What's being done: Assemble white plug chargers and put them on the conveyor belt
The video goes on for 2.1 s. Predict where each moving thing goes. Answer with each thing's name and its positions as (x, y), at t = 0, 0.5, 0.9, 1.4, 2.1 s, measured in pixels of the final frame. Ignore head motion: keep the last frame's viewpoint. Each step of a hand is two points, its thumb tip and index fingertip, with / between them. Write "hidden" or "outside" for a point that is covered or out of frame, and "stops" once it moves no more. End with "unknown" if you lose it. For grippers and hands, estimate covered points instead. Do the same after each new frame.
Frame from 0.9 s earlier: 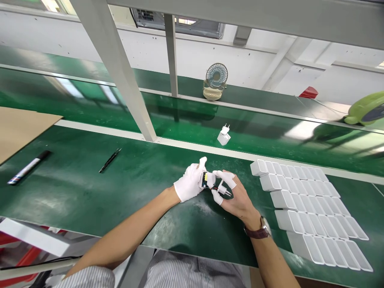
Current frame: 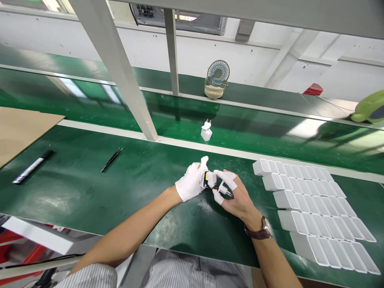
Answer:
white plug charger with circuit board: (210, 180) (209, 180) (202, 182) (198, 176) (198, 174)
left hand: (206, 179)/(207, 157) (206, 179)/(210, 159) (210, 178)/(212, 175) (200, 180)/(201, 164) (201, 179)/(202, 164)
right hand: (219, 190)/(218, 173) (212, 191)/(218, 170) (215, 185)/(212, 173) (205, 192)/(200, 181) (206, 188)/(201, 184)

